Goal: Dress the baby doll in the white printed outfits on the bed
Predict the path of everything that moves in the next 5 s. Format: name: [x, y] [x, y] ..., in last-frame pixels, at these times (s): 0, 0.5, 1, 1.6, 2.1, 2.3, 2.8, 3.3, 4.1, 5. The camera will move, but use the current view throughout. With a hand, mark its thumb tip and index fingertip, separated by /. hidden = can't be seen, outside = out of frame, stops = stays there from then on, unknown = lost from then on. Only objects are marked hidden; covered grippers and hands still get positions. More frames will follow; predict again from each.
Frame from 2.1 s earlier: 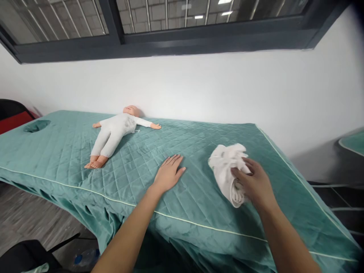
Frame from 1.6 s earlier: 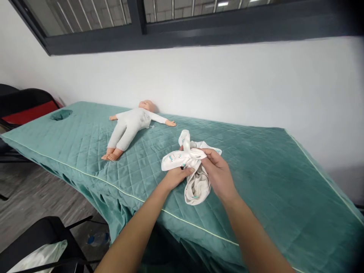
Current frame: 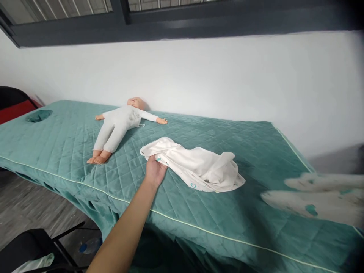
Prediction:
white printed baby shirt: [193, 166] [193, 166] [194, 165] [197, 170] [214, 183] [216, 165] [209, 168] [195, 161] [192, 166] [191, 161]
white printed baby pants: hidden [295, 204] [300, 215] stops
left hand: [161, 149]/[163, 141] [162, 151]/[163, 142] [163, 149]/[165, 142] [189, 159]/[193, 161] [206, 126]/[223, 124] [168, 121]/[185, 115] [161, 127]/[171, 124] [157, 131]/[158, 129] [183, 149]/[183, 146] [185, 135]/[179, 129]

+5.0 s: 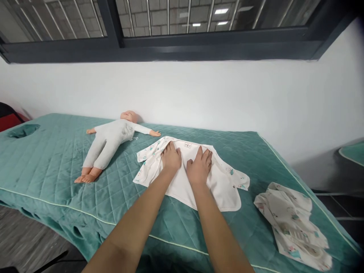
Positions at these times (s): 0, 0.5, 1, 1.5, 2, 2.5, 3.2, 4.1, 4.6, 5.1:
white printed baby shirt: [184, 174] [187, 167] [188, 166] [187, 163] [187, 162] [188, 162] [188, 159] [192, 156] [193, 157] [196, 157]
left hand: [178, 148]/[172, 141] [178, 148]/[173, 142] [179, 145]/[174, 139] [178, 144]/[173, 138] [178, 142]/[173, 138] [178, 144]/[173, 139] [179, 142]/[173, 138] [156, 171]/[159, 162] [151, 167]/[151, 161] [153, 166]/[153, 163]
right hand: [193, 159]/[201, 147] [195, 151]/[202, 141] [193, 152]/[201, 145] [193, 149]/[201, 142] [193, 146]/[199, 140] [193, 149]/[200, 142] [192, 145]/[198, 140] [172, 138]/[176, 133] [173, 141]/[175, 134] [176, 142]/[178, 137]

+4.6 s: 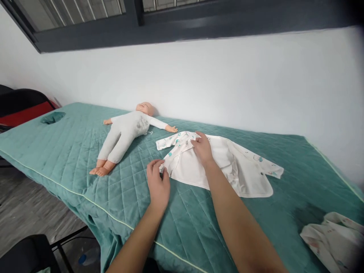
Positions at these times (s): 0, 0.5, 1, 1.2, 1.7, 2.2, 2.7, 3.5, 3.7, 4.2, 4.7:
white printed baby shirt: [216, 162] [219, 163] [224, 164] [209, 166] [218, 162] [215, 162] [208, 164] [208, 164] [208, 164] [208, 164] [205, 164]
left hand: [165, 168]/[165, 161] [167, 167]/[168, 164] [196, 180]/[195, 181] [184, 168]/[185, 169] [167, 167]/[165, 157] [165, 147]/[161, 137] [155, 143]/[160, 138] [155, 142]/[157, 138] stops
right hand: [192, 140]/[195, 131] [195, 142]/[197, 136] [206, 145]/[206, 137] [203, 139]/[202, 138] [196, 143]/[194, 139] [186, 166]/[184, 158] [229, 180]/[226, 183] [283, 169]/[288, 170] [272, 169]/[271, 165] [261, 167]/[259, 159] [227, 164]/[223, 152]

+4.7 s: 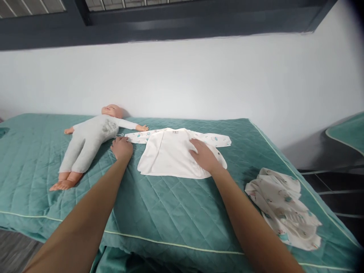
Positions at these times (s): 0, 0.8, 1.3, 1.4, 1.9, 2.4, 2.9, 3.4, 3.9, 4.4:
left hand: [127, 142]/[129, 138] [127, 142]/[128, 136] [125, 142]/[127, 137] [123, 142]/[125, 135] [165, 144]/[160, 138] [153, 136]/[154, 137] [151, 136]/[152, 136] [154, 138]/[155, 136] [155, 139]/[156, 138] [150, 134]/[150, 137]
right hand: [192, 149]/[189, 140] [203, 144]/[197, 137] [195, 146]/[193, 141] [195, 145]/[194, 139] [196, 145]/[194, 137] [193, 145]/[195, 134] [193, 145]/[198, 134] [192, 147]/[192, 139] [187, 148]/[182, 144] [172, 158]/[173, 148]

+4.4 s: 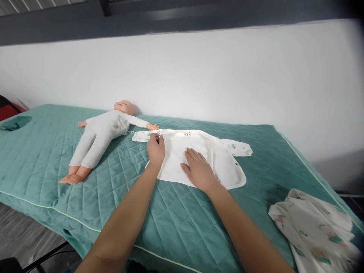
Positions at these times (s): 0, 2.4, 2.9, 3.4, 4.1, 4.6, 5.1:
baby doll: [105, 127] [109, 124] [149, 122] [199, 143] [203, 144] [209, 144] [213, 144]
white printed baby shirt: [185, 155] [197, 163] [197, 163] [197, 163] [176, 167] [178, 162] [179, 161]
left hand: [161, 135]/[160, 137] [93, 125]/[100, 130] [129, 126]/[137, 126] unknown

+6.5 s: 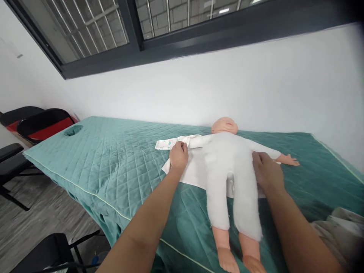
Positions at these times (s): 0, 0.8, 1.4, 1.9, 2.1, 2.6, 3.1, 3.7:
baby doll: [229, 157] [204, 150] [203, 150] [208, 154] [206, 153] [203, 151] stops
white printed baby shirt: [195, 168] [232, 179] [228, 179] [231, 179] [192, 147] [195, 153] stops
left hand: [184, 144]/[184, 144] [189, 134]/[188, 135] [185, 141]/[182, 146] [210, 133]/[211, 135] [218, 144]/[219, 143] [167, 150]/[168, 141] [155, 146]/[159, 138] [154, 145]/[158, 140]
right hand: [255, 153]/[250, 156] [221, 149]/[222, 141] stops

